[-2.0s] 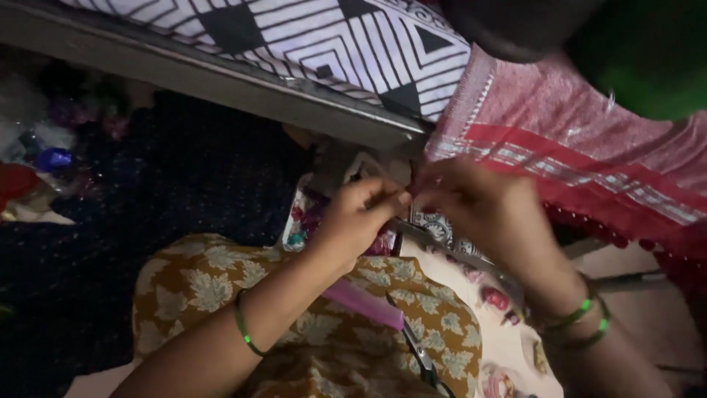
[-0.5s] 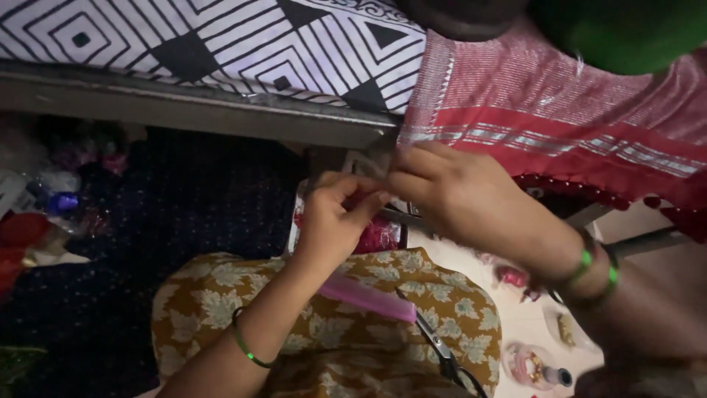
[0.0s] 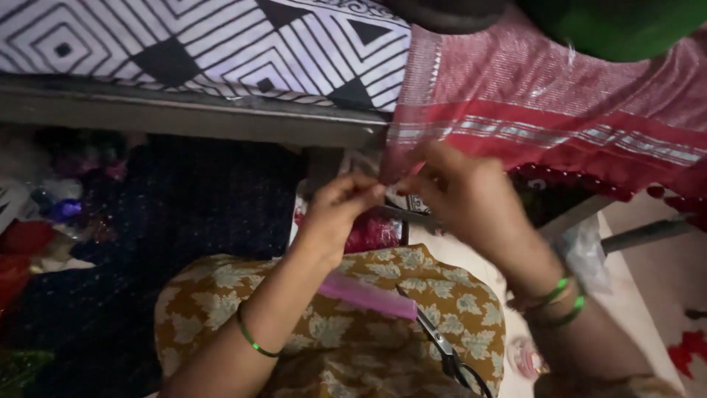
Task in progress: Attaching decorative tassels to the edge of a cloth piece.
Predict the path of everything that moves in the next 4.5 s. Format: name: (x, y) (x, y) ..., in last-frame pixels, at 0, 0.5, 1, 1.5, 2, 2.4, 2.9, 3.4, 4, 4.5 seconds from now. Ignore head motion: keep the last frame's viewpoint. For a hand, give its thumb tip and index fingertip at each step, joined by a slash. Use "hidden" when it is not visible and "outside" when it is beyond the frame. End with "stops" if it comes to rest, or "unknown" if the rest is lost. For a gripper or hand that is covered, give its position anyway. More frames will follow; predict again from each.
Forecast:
left hand: (380, 195)/(379, 191) (375, 195)/(368, 190) (360, 186)/(353, 185) (380, 204)/(380, 194) (379, 199)/(376, 196) (380, 201)/(376, 195) (387, 218)/(387, 208) (365, 198)/(373, 181) (359, 188)/(354, 190) (388, 196)/(387, 191)
right hand: (401, 181)/(406, 172) (388, 186)/(384, 190) (387, 190)/(385, 192) (405, 211)/(397, 203) (389, 197)/(389, 168) (396, 199)/(394, 185) (404, 187)/(411, 181) (401, 203)/(403, 195) (411, 204)/(396, 189) (410, 188)/(411, 177)

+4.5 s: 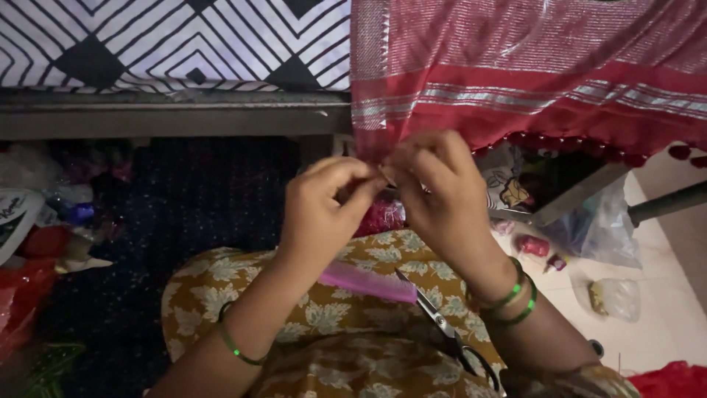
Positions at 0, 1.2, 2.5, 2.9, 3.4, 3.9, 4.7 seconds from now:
black-handled scissors: (446, 328) (446, 328) hidden (470, 283) (436, 231) (502, 217) (494, 207)
dark red tassel thread bundle: hidden (375, 217) (339, 183) (346, 183) (355, 182) (363, 182) (361, 184)
left hand: (374, 179)/(373, 173) (357, 168)/(360, 168) (338, 170)/(333, 170) (326, 165)/(322, 168) (328, 166)/(325, 168) (358, 141)/(366, 128) (371, 157)/(379, 156)
right hand: (396, 168)/(394, 156) (416, 178)/(426, 178) unknown

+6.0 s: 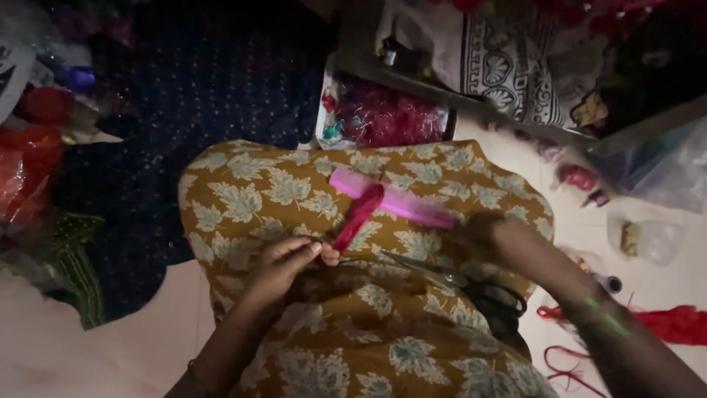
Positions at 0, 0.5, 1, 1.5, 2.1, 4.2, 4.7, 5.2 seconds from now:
red cloth with silver stripes and tassels: (574, 9) (574, 9) (574, 9) outside outside outside stops
dark red tassel thread bundle: (356, 221) (394, 179) (634, 144) hidden hidden hidden hidden hidden
small purple bottle with yellow cap: (597, 198) (597, 198) (597, 198) (597, 198) (597, 198) (597, 198) (597, 198) (680, 175)
left hand: (316, 246)/(330, 249) (333, 178)/(347, 183) outside (447, 29)/(438, 14) outside unknown
right hand: (462, 245)/(448, 236) (445, 158)/(436, 152) (644, 162)/(663, 152) outside/(627, 390) (599, 264)/(609, 247) outside (628, 245)/(632, 244) (601, 201)/(621, 199)

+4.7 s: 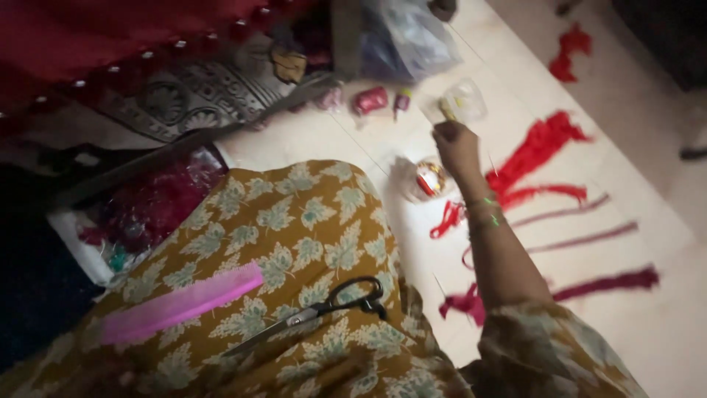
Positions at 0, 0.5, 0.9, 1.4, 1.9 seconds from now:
red cloth with silver stripes and tassels: (110, 33) (110, 33) (110, 33) outside hidden
right hand: (437, 134)/(440, 128) (400, 107)/(411, 91) (411, 182)/(413, 176) outside unknown

